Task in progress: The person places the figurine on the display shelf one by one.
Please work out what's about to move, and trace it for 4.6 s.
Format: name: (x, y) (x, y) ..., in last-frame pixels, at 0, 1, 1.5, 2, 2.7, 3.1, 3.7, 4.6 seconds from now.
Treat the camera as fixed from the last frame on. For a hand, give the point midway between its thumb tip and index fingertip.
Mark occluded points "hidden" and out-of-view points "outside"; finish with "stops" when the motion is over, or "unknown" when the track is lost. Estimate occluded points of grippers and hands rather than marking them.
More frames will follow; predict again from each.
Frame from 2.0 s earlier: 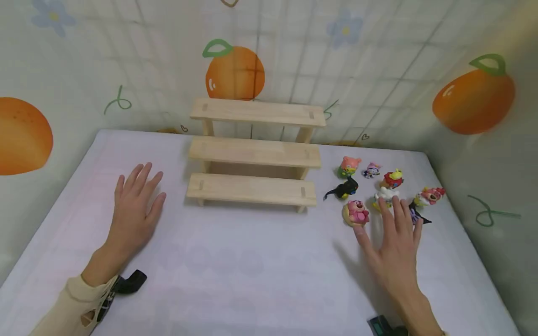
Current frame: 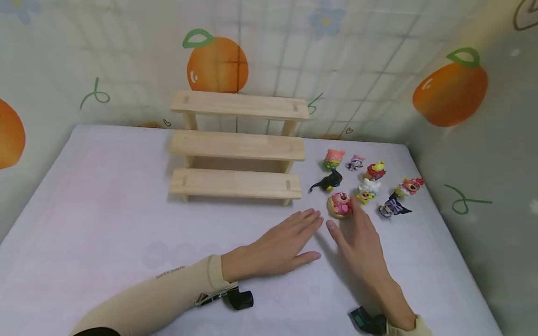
pink bear figurine on a tan base: (340, 204) (339, 206) (340, 208) (342, 208) (333, 205) (313, 199) (288, 187) (237, 152)
left hand: (334, 234) (344, 227) (343, 231) (344, 233) unknown
right hand: (352, 208) (354, 211) (355, 211) (355, 210) (348, 208) (331, 204) (307, 194) (257, 157)

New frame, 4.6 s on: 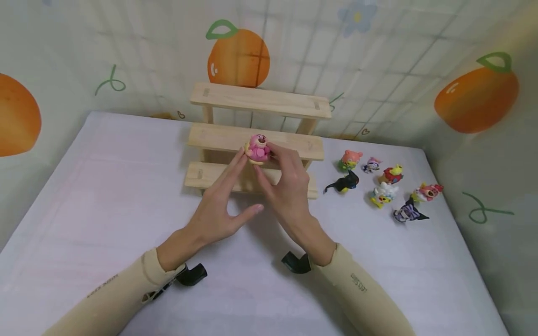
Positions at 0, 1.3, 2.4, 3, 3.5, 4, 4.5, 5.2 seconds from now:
pink bear figurine on a tan base: (258, 149) (206, 132) stops
left hand: (271, 181) (226, 152) (247, 174) (287, 210) (308, 226) (333, 234) (341, 223) (348, 216)
right hand: (278, 155) (230, 137) (259, 163) (298, 185) (326, 192) (352, 187) (360, 185) (359, 181)

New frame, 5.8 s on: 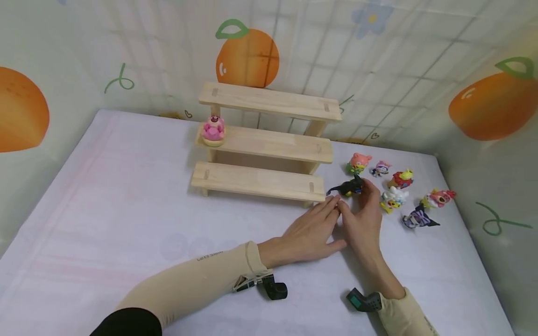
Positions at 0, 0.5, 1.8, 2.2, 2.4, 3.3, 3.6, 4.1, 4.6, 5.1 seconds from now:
yellow figurine with black hood: (351, 187) (349, 190) (359, 194) (364, 188) (358, 184) (293, 149) (279, 143) (256, 137) (251, 134) (251, 133)
left hand: (355, 222) (355, 217) (357, 217) (362, 212) (356, 208) (299, 175) (286, 167) (269, 155) (265, 155) (266, 159)
right hand: (365, 188) (365, 188) (369, 195) (374, 193) (368, 193) (310, 162) (296, 156) (279, 148) (275, 147) (275, 150)

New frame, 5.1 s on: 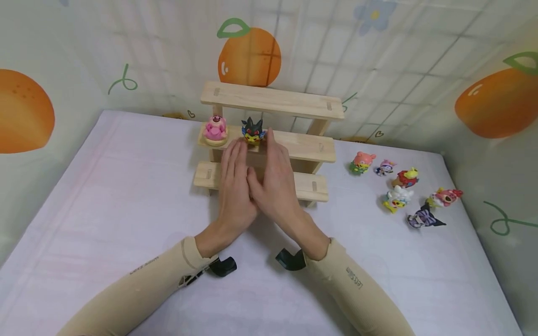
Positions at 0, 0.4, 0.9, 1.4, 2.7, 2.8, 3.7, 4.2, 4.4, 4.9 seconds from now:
left hand: (268, 159) (285, 174) (311, 199) (333, 212) (366, 225) (369, 224) (390, 205) (388, 208) (386, 210) (383, 211)
right hand: (277, 150) (289, 160) (317, 176) (349, 183) (407, 197) (408, 198) (405, 202) (402, 202) (400, 200) (397, 201)

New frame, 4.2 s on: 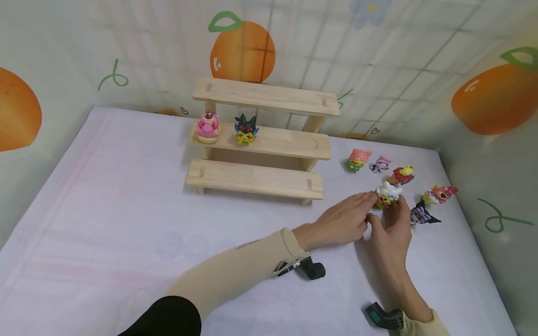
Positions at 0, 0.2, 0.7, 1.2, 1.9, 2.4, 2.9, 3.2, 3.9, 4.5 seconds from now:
yellow figurine with white hood: (388, 194) (386, 195) (384, 192) (375, 188) (343, 176) (315, 157) (297, 137) (282, 133) stops
left hand: (384, 206) (381, 207) (379, 209) (369, 209) (343, 200) (319, 184) (301, 167) (292, 159) (289, 159) (290, 167)
right hand: (398, 199) (395, 198) (393, 199) (384, 199) (355, 191) (330, 173) (314, 158) (300, 151) (297, 147) (302, 153)

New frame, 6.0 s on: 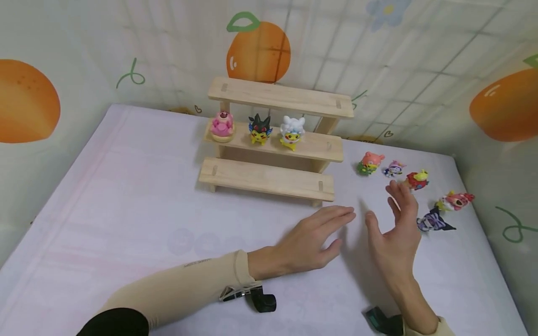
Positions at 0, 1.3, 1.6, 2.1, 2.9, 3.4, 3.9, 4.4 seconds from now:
black and purple pointy-eared figurine: (434, 221) (434, 221) (433, 219) (437, 220) (428, 217) (416, 212) (397, 194) (369, 166)
left hand: (360, 224) (405, 235) (419, 232) (431, 234) (424, 233) (409, 230) (393, 215) (370, 189)
right hand: (394, 195) (465, 216) (452, 220) (448, 219) (437, 216) (422, 209) (403, 194) (377, 167)

